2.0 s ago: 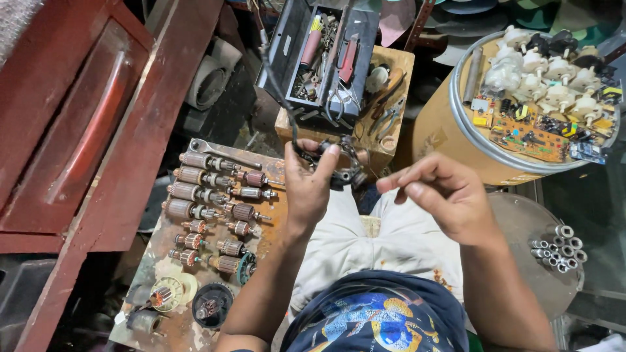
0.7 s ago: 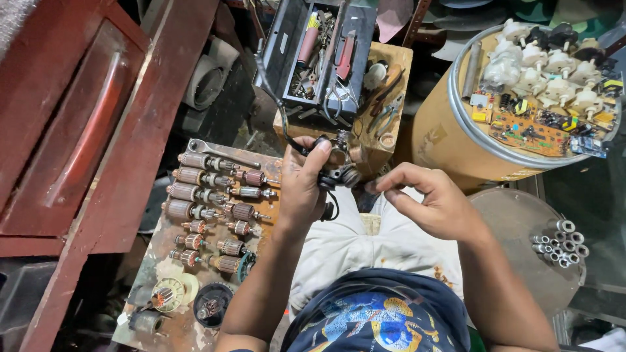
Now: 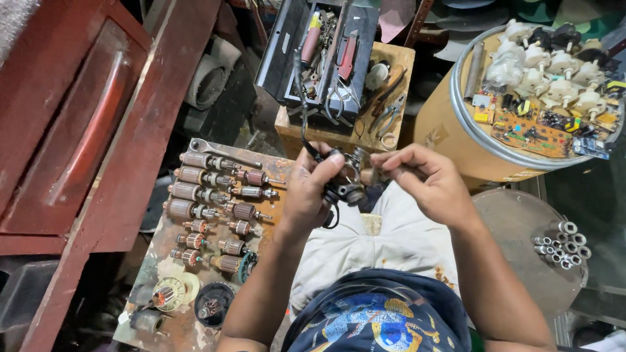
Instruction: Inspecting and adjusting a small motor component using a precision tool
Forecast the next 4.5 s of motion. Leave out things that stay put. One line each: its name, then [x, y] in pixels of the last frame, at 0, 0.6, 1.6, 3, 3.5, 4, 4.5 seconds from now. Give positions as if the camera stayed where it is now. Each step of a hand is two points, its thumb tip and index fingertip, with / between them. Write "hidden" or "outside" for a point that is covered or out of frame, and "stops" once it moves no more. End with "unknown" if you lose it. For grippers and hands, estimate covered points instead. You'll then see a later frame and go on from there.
small motor stator with copper winding and black cable: [347, 176] [340, 167] [341, 166] [346, 180] [350, 186] [352, 177] [356, 187]
left hand: [337, 155]/[329, 151] [326, 147]/[315, 147] [328, 146]/[316, 145] [334, 157]/[328, 150] [337, 164]/[336, 154] [345, 161]/[329, 149] [349, 169]/[335, 158]
right hand: [394, 176]/[387, 169] [407, 158]/[416, 145] [422, 142]/[427, 132] [385, 176]/[379, 175] [391, 191]/[385, 181] [390, 180]/[386, 180] [397, 155]/[392, 156]

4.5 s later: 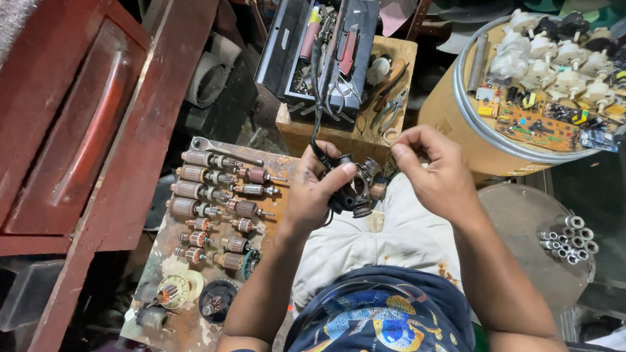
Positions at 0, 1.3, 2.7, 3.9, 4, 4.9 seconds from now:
small motor stator with copper winding and black cable: [356, 185] [344, 180] [357, 184] [348, 172] [340, 167] [341, 179]
left hand: [349, 167]/[335, 156] [336, 158]/[338, 152] [346, 158]/[361, 162] [344, 156]/[325, 151] [333, 150]/[316, 148] [329, 159]/[325, 152]
right hand: [397, 152]/[392, 152] [420, 153]/[413, 147] [381, 166]/[380, 161] [427, 161]/[424, 164] [405, 191]/[403, 193] [395, 168]/[392, 162]

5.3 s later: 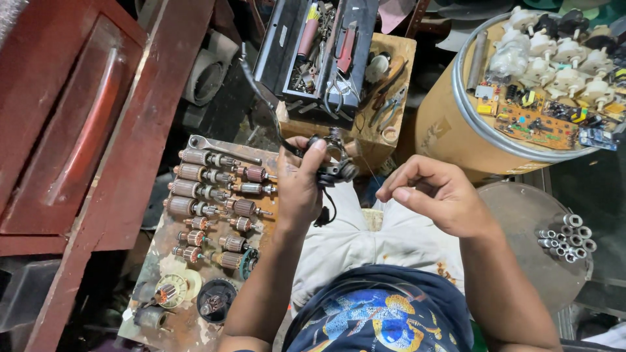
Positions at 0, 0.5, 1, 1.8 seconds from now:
small motor stator with copper winding and black cable: [334, 159] [349, 164] [354, 169] [336, 163]
left hand: [321, 142]/[310, 143] [340, 149]/[324, 145] [347, 154]/[328, 149] [320, 149]/[316, 144]
right hand: [400, 192]/[398, 190] [405, 188]/[404, 186] [405, 184]/[404, 180] [414, 160]/[417, 155]

